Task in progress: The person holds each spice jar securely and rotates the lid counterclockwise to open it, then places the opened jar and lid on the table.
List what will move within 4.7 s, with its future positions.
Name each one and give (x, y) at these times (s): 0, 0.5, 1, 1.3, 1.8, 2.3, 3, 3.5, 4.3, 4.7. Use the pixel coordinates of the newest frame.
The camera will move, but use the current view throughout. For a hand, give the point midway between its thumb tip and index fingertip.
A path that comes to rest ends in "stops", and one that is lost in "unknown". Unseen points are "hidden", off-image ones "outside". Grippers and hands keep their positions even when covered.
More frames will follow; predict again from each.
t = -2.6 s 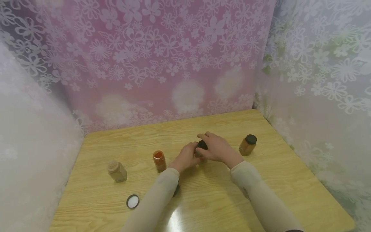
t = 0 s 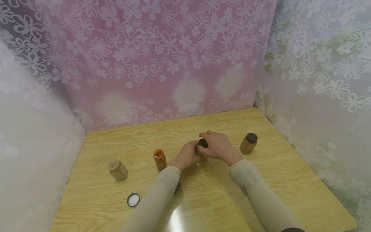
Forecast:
black jar lid with white liner: (203, 142) (203, 142) (203, 143) (203, 144) (203, 143) (204, 143) (210, 150) (210, 159) (212, 171) (213, 173)
right hand: (203, 142) (205, 144) (204, 144) (203, 145) (205, 143) (205, 144) (210, 150) (212, 160) (216, 172) (217, 175)

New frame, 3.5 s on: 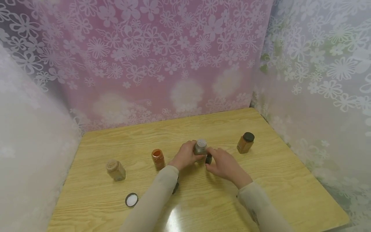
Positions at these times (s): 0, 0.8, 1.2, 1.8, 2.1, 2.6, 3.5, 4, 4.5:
black jar lid with white liner: (209, 159) (210, 170) (211, 172) (211, 172) (211, 172) (211, 173) (211, 173) (211, 173) hidden
left hand: (206, 150) (207, 150) (207, 151) (207, 151) (207, 150) (205, 152) (207, 167) (234, 151) (243, 140)
right hand: (210, 159) (214, 171) (216, 174) (217, 176) (217, 176) (221, 169) (238, 145) (249, 133) (252, 130)

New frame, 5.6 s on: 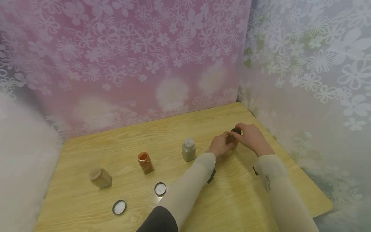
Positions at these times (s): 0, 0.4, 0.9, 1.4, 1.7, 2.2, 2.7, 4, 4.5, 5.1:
left hand: (237, 137) (236, 138) (236, 139) (238, 140) (239, 142) (240, 142) (240, 144) stops

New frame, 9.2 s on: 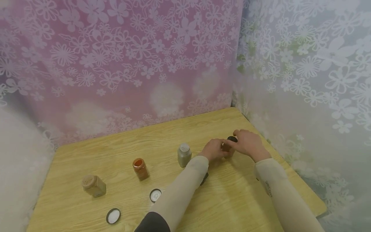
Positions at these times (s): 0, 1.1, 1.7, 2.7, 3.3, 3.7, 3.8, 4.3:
black jar lid with white liner: (232, 140) (232, 140) (232, 141) (240, 153) (238, 162) (238, 164) stops
left hand: (233, 149) (233, 151) (233, 151) (232, 151) (231, 150) (231, 149) (230, 148) (225, 150)
right hand: (233, 140) (232, 141) (232, 142) (241, 154) (241, 164) (242, 167) stops

